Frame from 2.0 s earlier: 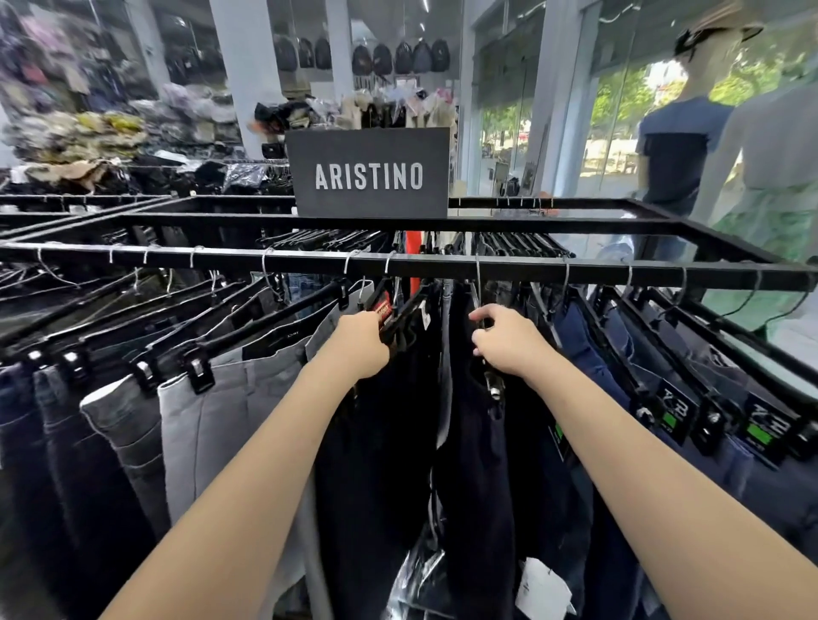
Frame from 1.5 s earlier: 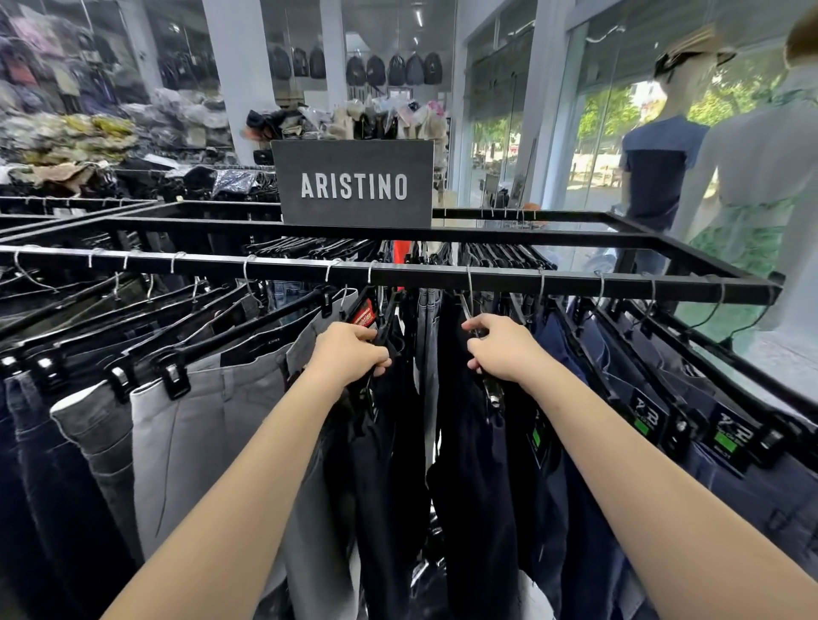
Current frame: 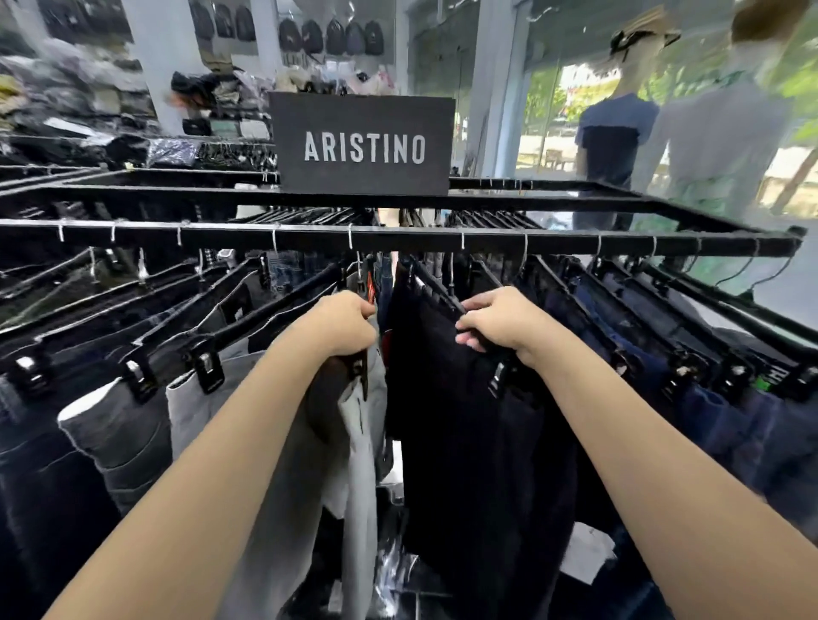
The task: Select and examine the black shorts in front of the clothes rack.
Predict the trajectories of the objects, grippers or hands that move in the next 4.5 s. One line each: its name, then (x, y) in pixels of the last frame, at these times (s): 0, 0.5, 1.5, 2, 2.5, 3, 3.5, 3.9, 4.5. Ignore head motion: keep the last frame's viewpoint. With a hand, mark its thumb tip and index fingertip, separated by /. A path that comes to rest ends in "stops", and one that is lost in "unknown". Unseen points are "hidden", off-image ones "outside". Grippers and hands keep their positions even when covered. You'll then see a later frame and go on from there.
black shorts: (460, 460) (438, 450) (459, 473) (476, 580) outside outside outside outside outside
olive-gray shorts with red tag: (359, 473) (332, 459) (357, 455) (484, 479) stops
left hand: (360, 326)/(380, 314) (362, 325)/(383, 306) (358, 328)/(383, 300) (467, 425)/(417, 386) outside/(328, 617) outside outside outside outside
right hand: (468, 327)/(462, 312) (446, 324)/(440, 315) (432, 341)/(429, 350) (443, 379)/(418, 406) (397, 544)/(371, 579) outside outside outside outside

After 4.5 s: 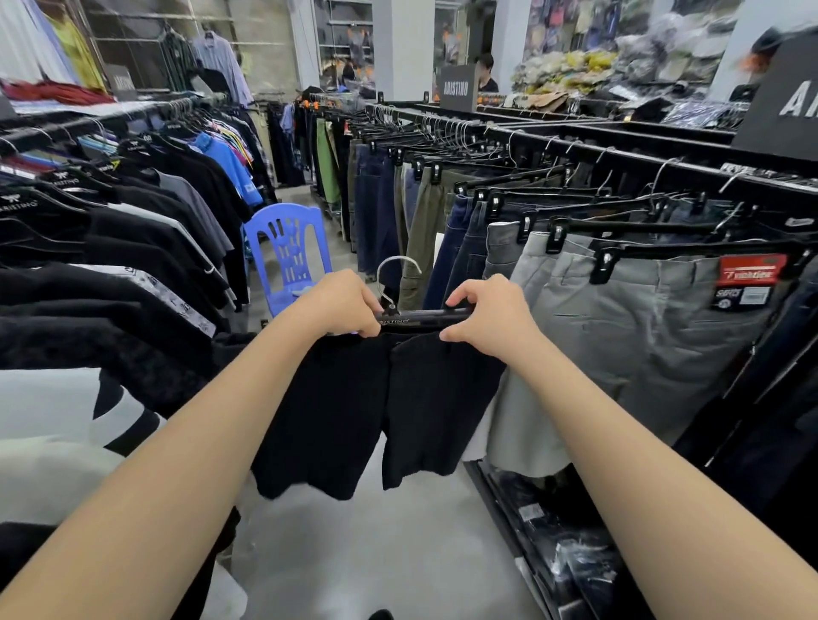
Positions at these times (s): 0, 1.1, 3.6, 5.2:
black shorts: (377, 403) (587, 369) (680, 383) (695, 378)
olive-gray shorts with red tag: (633, 352) hidden (612, 347) (654, 367)
left hand: (371, 332)/(385, 322) (619, 257)/(643, 235) (698, 266)/(709, 256) (699, 267)/(710, 276)
right hand: (438, 328)/(447, 300) (667, 274)/(678, 264) outside (743, 248)/(726, 271)

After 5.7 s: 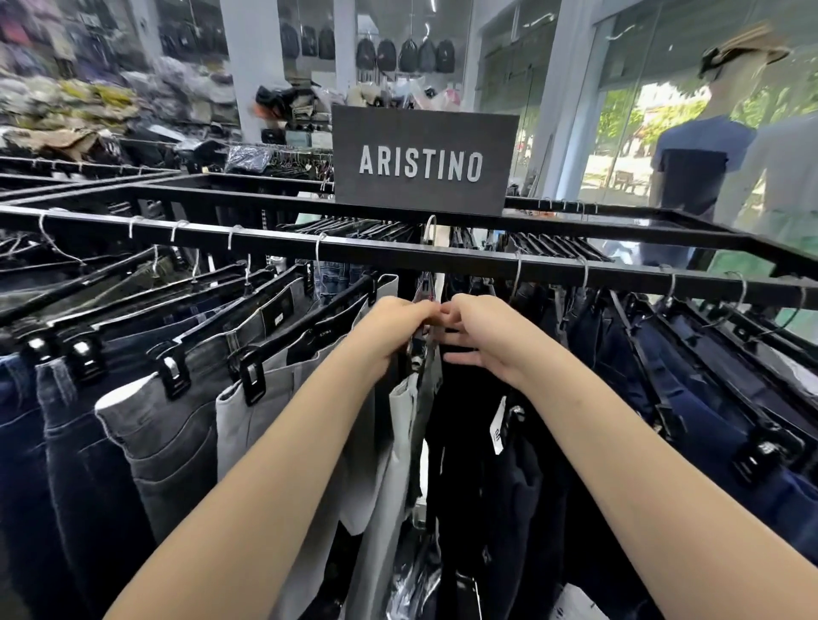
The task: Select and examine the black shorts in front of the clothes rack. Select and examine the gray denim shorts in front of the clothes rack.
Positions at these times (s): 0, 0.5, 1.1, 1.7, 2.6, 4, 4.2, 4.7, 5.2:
olive-gray shorts with red tag: (400, 467) (398, 495) outside outside outside (379, 563) (403, 500) (399, 479) (401, 484)
light gray shorts: (307, 454) (307, 454) (307, 454) (307, 454) (307, 454) (307, 454) (307, 454) (307, 454) (334, 473)
left hand: (444, 308)/(444, 325) (411, 371)/(409, 379) outside/(284, 617) outside outside (328, 328)/(323, 320) (356, 291)/(357, 293) (389, 326)/(388, 310) (361, 301)/(370, 294)
right hand: (451, 320)/(430, 318) (437, 354)/(439, 374) (335, 538)/(326, 509) outside outside (398, 343)/(378, 317) (406, 328)/(380, 299) (405, 324)/(384, 332) (396, 325)/(401, 313)

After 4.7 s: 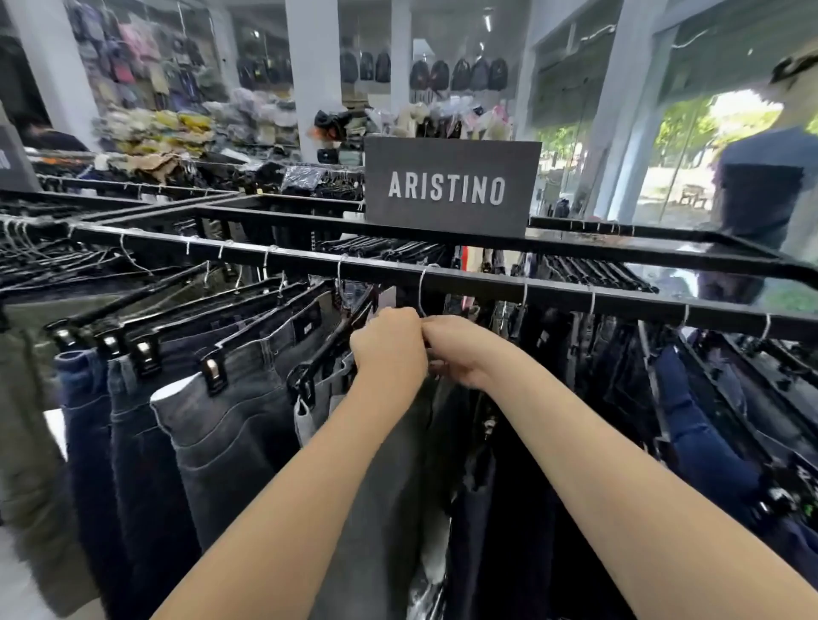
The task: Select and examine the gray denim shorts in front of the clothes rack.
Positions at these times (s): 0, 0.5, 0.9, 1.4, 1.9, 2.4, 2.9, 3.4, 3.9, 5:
olive-gray shorts with red tag: (396, 486) (399, 491) (427, 492) (426, 508) (418, 480) (386, 524) stops
light gray shorts: (326, 396) (353, 472) (351, 459) (348, 459) (364, 477) (389, 493) (371, 500) (318, 467) (321, 462) (340, 488)
gray denim shorts: (236, 441) (236, 441) (236, 441) (236, 441) (236, 441) (205, 438) (213, 443) (213, 443) (213, 443) (238, 456)
left hand: (398, 341)/(400, 326) (374, 317)/(383, 311) (335, 339)/(355, 321) (338, 352)/(339, 328) (356, 354)/(358, 353) (309, 349)/(334, 342) (334, 333)/(346, 338) (344, 343)/(346, 345) (349, 349)/(358, 335) (266, 336)/(274, 341)
right hand: (413, 340)/(395, 346) (405, 341)/(413, 329) (432, 350)/(433, 332) (444, 354)/(457, 351) (443, 352)/(450, 342) (364, 349)/(376, 339) (365, 341)/(362, 345) (391, 338)/(391, 351) (392, 348)/(387, 357) (387, 347)/(384, 341)

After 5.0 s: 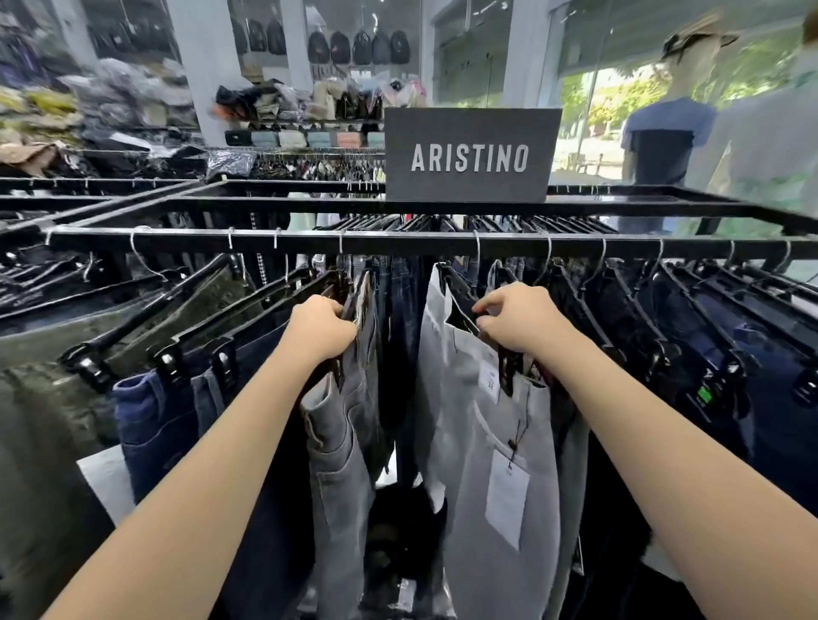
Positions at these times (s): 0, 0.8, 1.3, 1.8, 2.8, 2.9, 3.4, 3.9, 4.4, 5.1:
light gray shorts: (486, 454) (472, 441) stops
gray denim shorts: (343, 454) (336, 437) (369, 471) (396, 461) (418, 536) (422, 559) outside outside outside (331, 473)
left hand: (344, 326)/(347, 331) (344, 315)/(344, 308) (303, 303)/(359, 328) (294, 352)/(338, 364) (326, 449)/(337, 428) (330, 459)/(331, 431) outside/(188, 587) outside (150, 615)/outside (268, 351)/(264, 328)
right hand: (486, 315)/(472, 312) (416, 340)/(413, 351) (349, 323)/(363, 333) (377, 323)/(382, 323) (376, 438)/(363, 430) (384, 466)/(365, 452) outside outside (298, 479)/(288, 448) (342, 330)/(339, 297)

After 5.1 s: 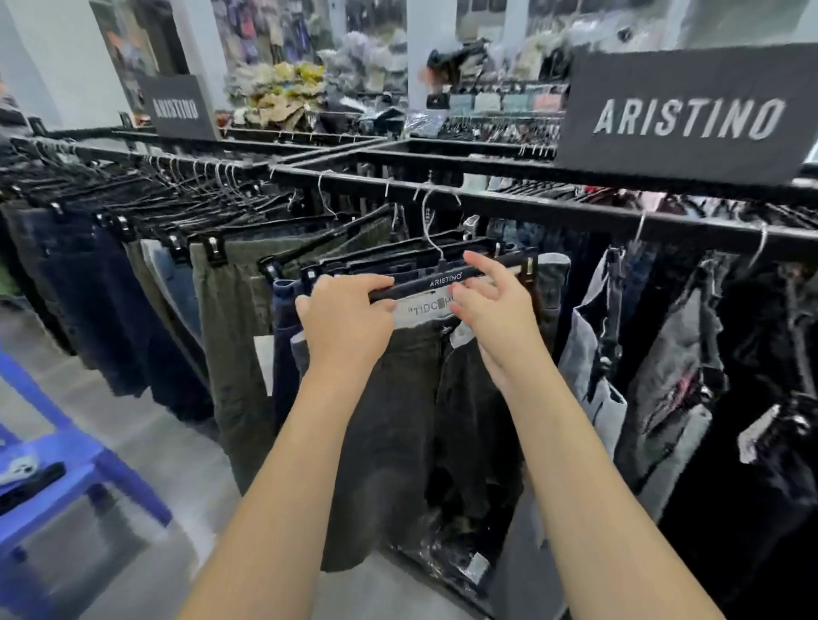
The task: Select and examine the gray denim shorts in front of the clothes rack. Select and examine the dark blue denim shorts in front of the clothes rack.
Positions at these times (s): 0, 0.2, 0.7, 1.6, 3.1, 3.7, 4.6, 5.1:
gray denim shorts: (415, 415) (441, 410) (464, 422) (503, 430) (493, 432) stops
dark blue denim shorts: (386, 373) (386, 373) (386, 373) (394, 366) (404, 411) (414, 388) (334, 546) outside
left hand: (388, 291)/(390, 271) (444, 273)/(444, 252) (492, 290)/(494, 289) (391, 272)/(408, 256) (440, 281)/(435, 286) (442, 279)/(445, 290) (272, 522)/(309, 485) outside
right hand: (457, 289)/(462, 256) (483, 285)/(482, 241) (494, 270)/(491, 257) (526, 277)/(521, 280) (469, 263)/(469, 268) (469, 267)/(465, 277) (371, 441)/(351, 425) outside/(260, 610)

